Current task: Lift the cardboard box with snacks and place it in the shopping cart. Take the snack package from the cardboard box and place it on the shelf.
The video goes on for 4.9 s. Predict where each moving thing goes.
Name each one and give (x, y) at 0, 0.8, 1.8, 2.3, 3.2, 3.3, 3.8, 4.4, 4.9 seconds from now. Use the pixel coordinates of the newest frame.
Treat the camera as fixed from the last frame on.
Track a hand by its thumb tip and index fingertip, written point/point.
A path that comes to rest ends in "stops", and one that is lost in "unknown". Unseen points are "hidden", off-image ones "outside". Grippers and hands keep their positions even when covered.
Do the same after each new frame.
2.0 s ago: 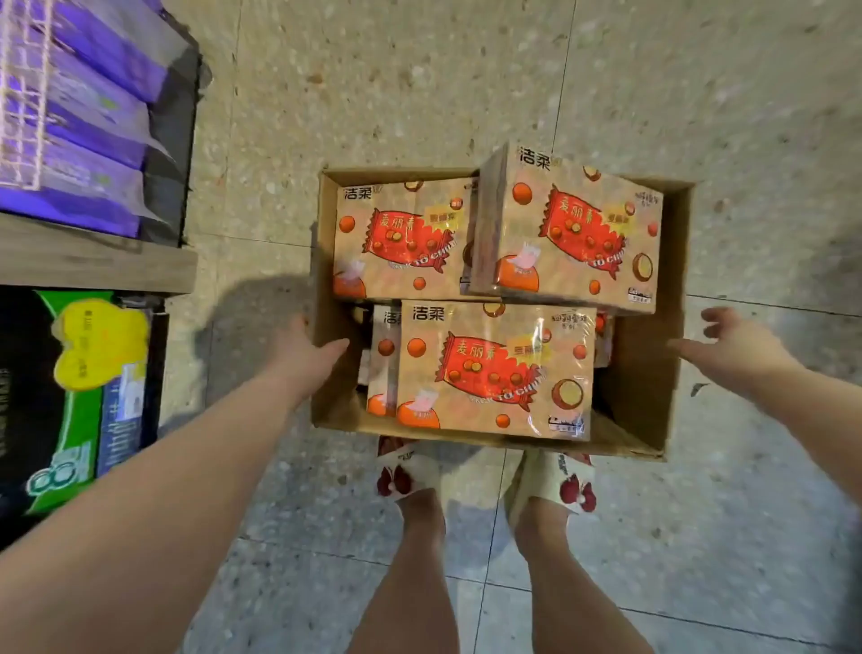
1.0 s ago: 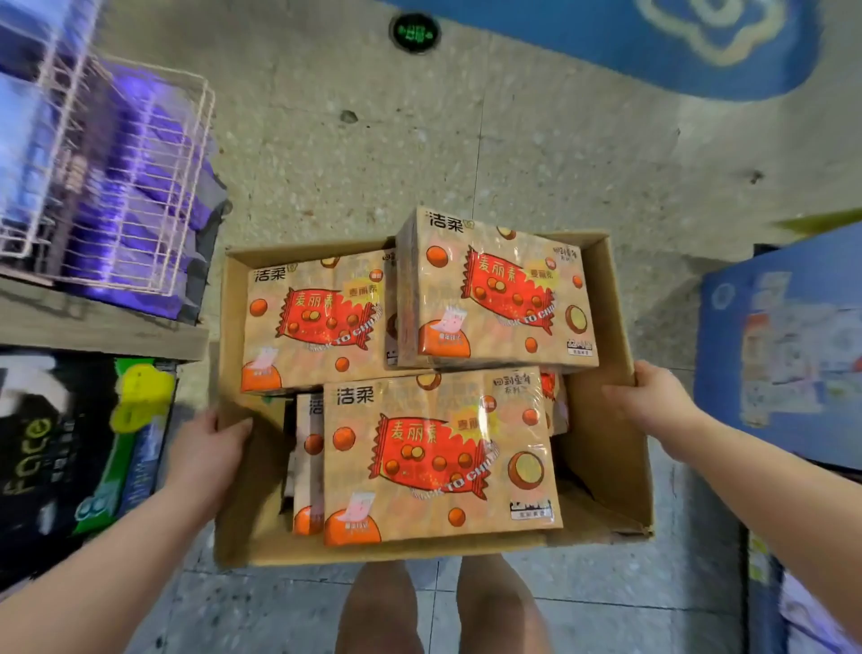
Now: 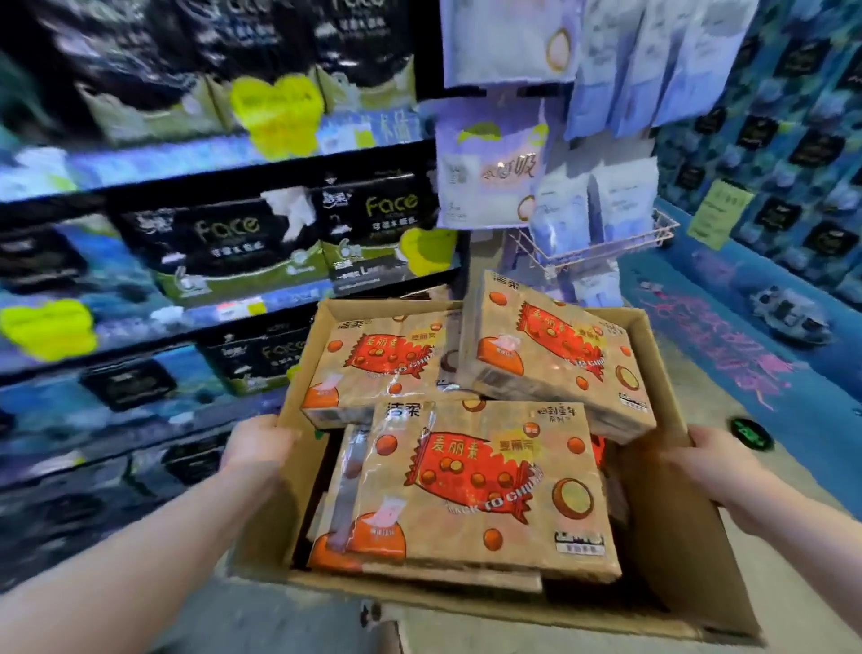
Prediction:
open brown cardboard box: (478, 465) outside outside outside outside outside outside outside outside
tan snack package with red print: (478, 483) (478, 483) (478, 483) (478, 483) (478, 483) (478, 483) (478, 483) outside outside
right hand: (657, 454)/(662, 451) outside outside outside outside outside outside outside outside

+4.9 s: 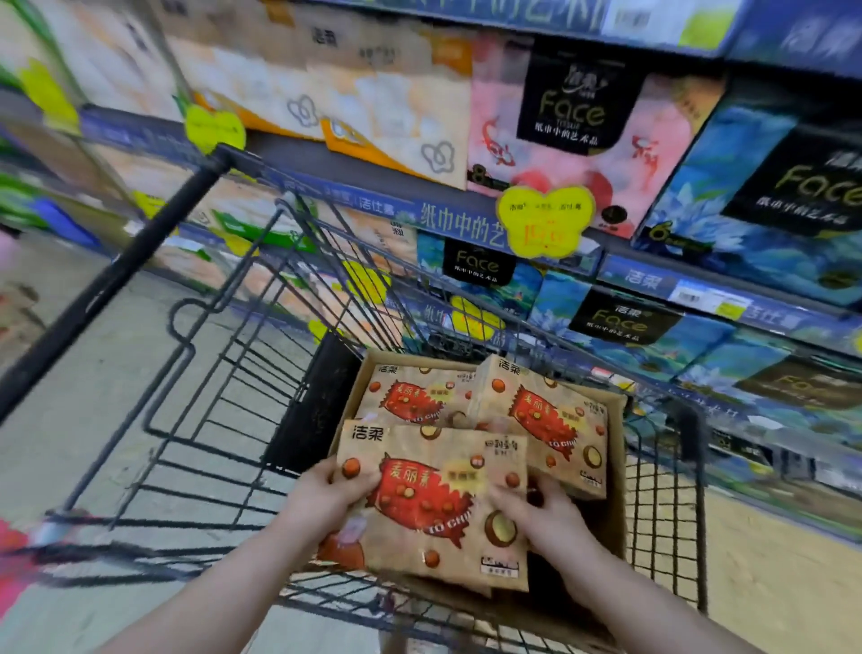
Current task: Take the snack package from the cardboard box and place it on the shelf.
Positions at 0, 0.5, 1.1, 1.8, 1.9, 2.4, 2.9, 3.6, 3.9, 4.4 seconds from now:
tan snack package with red print: (428, 502) (244, 451) hidden hidden hidden outside outside outside outside outside
left hand: (383, 475)/(370, 470) (173, 420)/(159, 428) unknown
right hand: (488, 490)/(508, 472) (351, 370)/(389, 347) unknown

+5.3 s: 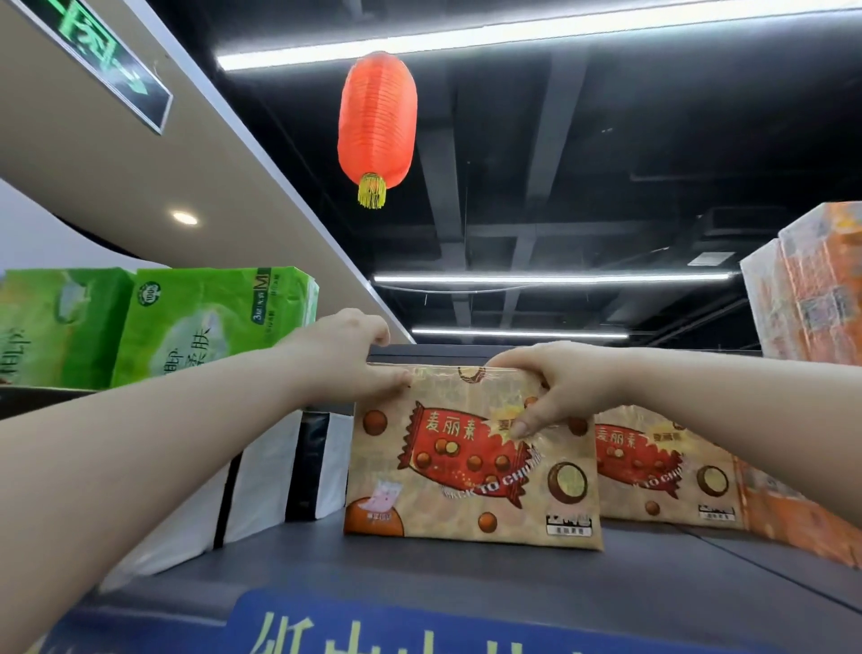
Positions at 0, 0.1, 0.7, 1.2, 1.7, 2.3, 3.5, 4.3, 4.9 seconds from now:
tan snack package with red print: (474, 454) (464, 452) (440, 447) (456, 435) (458, 444) (479, 441) (477, 446) (468, 451) (469, 449)
left hand: (416, 372)/(392, 340) (404, 371)/(378, 340) (406, 423)/(379, 366) (389, 444)/(363, 402) (364, 454)/(350, 418) (368, 454)/(353, 419) (364, 453)/(351, 416) (426, 415)/(406, 356) (477, 430)/(463, 386)
right hand: (506, 429)/(475, 372) (494, 425)/(467, 371) (464, 416)/(451, 379) (481, 404)/(466, 372) (482, 413)/(464, 380) (496, 402)/(479, 377) (490, 407)/(480, 382) (575, 372)/(549, 350) (574, 434)/(568, 396)

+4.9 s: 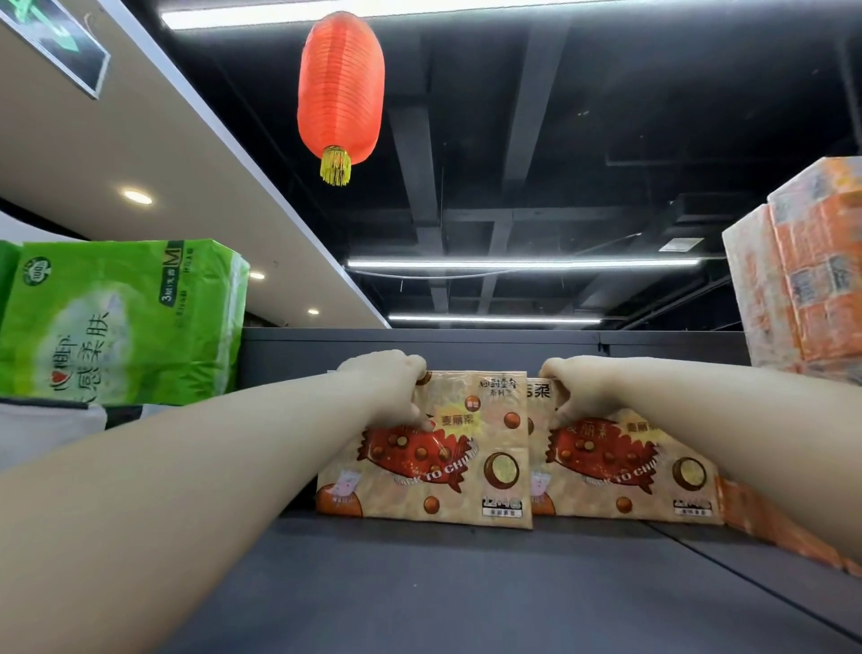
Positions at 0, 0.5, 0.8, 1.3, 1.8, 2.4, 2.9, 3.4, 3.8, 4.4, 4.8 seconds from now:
tan snack package with red print: (427, 448) (424, 448) (423, 446) (428, 446) (416, 445) (411, 444) stops
left hand: (436, 426)/(423, 376) (430, 422)/(414, 380) (429, 413)/(412, 379) (381, 418)/(385, 372) (367, 400)/(362, 375) (379, 409)/(381, 369) (368, 422)/(386, 367) (435, 381)/(422, 342) (450, 408)/(420, 346) outside/(480, 477) unknown
right hand: (545, 427)/(539, 384) (563, 407)/(536, 382) (563, 409)/(536, 386) (477, 413)/(459, 375) (458, 409)/(449, 380) (456, 410)/(450, 380) (462, 424)/(452, 368) (468, 382)/(461, 341) (511, 411)/(499, 358) outside/(754, 441) unknown

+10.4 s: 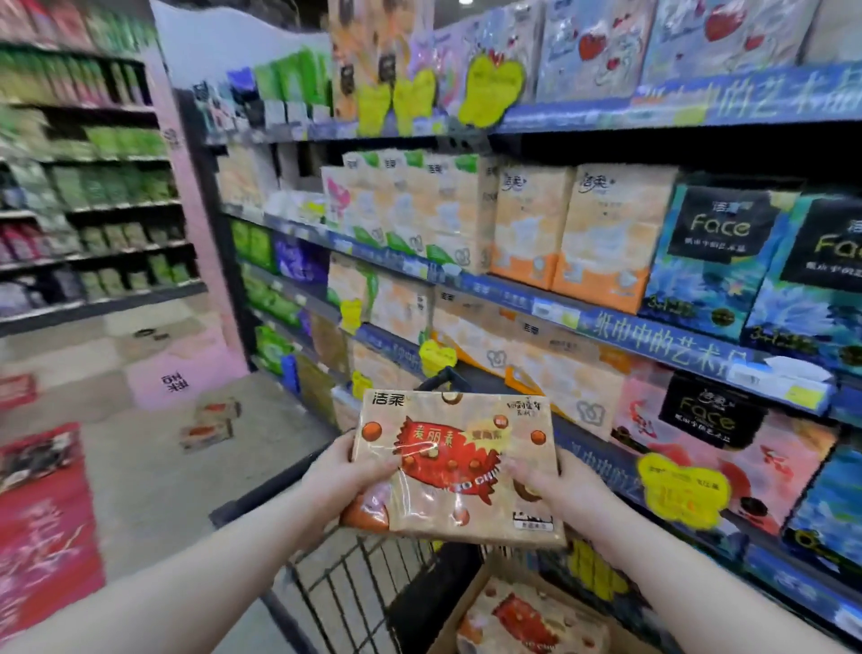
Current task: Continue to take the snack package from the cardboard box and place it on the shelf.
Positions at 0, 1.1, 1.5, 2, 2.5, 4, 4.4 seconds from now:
tan snack package with red print: (455, 464) (33, 295) (103, 233) (164, 186) (212, 133) (324, 100) (332, 108)
left hand: (403, 462)/(391, 438) outside (47, 230)/(48, 226) (125, 186)/(127, 178) (182, 136)/(182, 131) (302, 95)/(298, 73) (312, 105)/(311, 82)
right hand: (501, 456)/(509, 447) (37, 278)/(62, 278) (109, 219)/(128, 219) (157, 175)/(174, 179) (197, 124)/(214, 126) (320, 95)/(327, 92) (323, 103)/(338, 91)

